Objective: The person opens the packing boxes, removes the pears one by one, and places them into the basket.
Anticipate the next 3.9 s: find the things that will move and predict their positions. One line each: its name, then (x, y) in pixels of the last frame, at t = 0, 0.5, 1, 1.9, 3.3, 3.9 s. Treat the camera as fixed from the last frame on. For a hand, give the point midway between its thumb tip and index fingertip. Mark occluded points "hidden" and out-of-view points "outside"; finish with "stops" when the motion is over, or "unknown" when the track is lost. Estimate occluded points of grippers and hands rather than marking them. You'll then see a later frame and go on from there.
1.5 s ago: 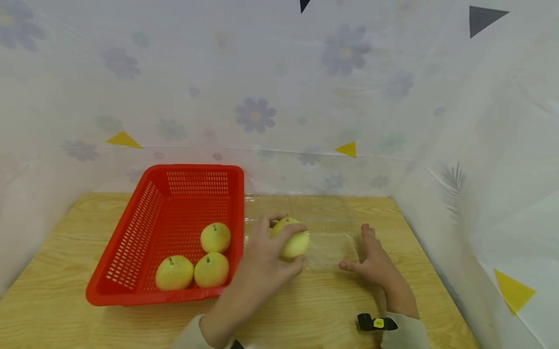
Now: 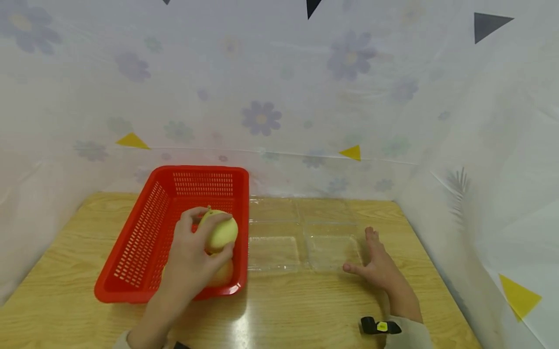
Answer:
yellow pear: (218, 231) (201, 226) (190, 229) (189, 235) (190, 241) (190, 241)
left hand: (233, 233) (215, 228) (204, 229) (202, 233) stops

